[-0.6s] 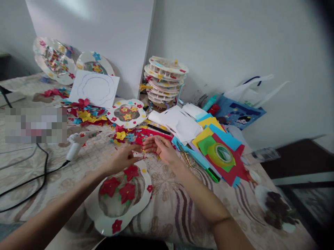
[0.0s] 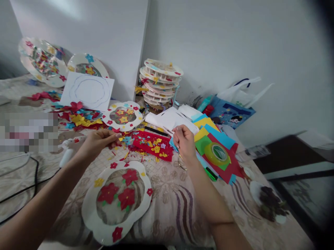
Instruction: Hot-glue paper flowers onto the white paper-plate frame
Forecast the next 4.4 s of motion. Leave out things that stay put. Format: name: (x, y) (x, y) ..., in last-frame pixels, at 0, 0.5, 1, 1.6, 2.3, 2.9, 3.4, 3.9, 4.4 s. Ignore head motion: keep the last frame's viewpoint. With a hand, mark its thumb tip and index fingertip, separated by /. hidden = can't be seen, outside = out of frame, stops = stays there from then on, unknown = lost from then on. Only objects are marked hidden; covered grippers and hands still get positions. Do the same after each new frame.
left hand: (121, 136)/(118, 141) (121, 139)/(126, 139) (120, 148)/(121, 148) (125, 148)/(124, 150) (127, 150)/(125, 153) (127, 152)/(126, 154) (126, 152)/(126, 153) (126, 151)/(125, 153) (125, 147)/(123, 153)
right hand: (177, 126)/(175, 132) (119, 141)/(119, 138) (120, 147)/(122, 155) (164, 117)/(163, 124) (161, 136)/(159, 136) (161, 139)/(160, 137) (160, 141)/(157, 138) (163, 137)/(161, 138) (162, 135)/(158, 135)

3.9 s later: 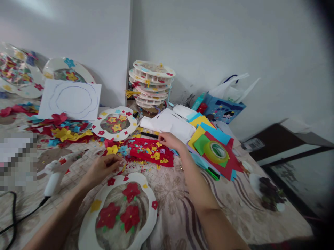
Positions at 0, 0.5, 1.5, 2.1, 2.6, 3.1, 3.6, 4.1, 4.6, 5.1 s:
left hand: (123, 163)/(122, 165) (122, 160)/(120, 166) (122, 159)/(121, 165) (123, 159)/(122, 164) (123, 159)/(122, 165) (123, 160)/(122, 165) (123, 160)/(121, 165) (123, 161)/(122, 164) (125, 162)/(125, 161) (159, 156)/(158, 151)
right hand: (161, 142)/(160, 143) (160, 141)/(157, 141) (147, 152)/(144, 151) (152, 143)/(149, 144) (155, 140)/(151, 143) (156, 141)/(151, 143) (154, 141)/(152, 144) (155, 140)/(150, 142) (154, 139)/(153, 143) (152, 139)/(152, 143)

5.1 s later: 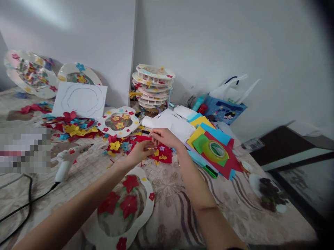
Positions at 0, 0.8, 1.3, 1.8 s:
left hand: (156, 151)/(156, 147) (97, 167)/(96, 169) (56, 198)/(56, 193) (72, 195)/(66, 205)
right hand: (151, 135)/(151, 139) (156, 131)/(153, 133) (159, 126)/(157, 124) (165, 122)/(162, 123)

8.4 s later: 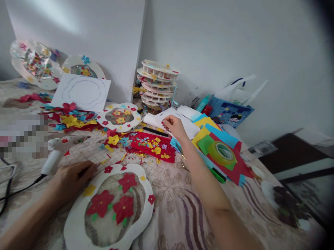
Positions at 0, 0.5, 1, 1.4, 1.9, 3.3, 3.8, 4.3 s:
right hand: (163, 121)/(163, 123) (162, 133)/(160, 137) (161, 138)/(159, 139) (162, 140)/(160, 141) (161, 137)/(159, 137) (167, 138)/(161, 138) (167, 133)/(162, 133) (165, 137)/(159, 136)

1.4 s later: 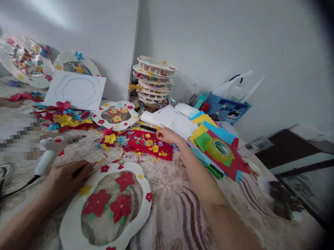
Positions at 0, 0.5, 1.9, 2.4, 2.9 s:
right hand: (160, 138)/(158, 139) (159, 135)/(156, 135) (164, 136)/(158, 136) (164, 131)/(160, 131) (163, 134)/(156, 134)

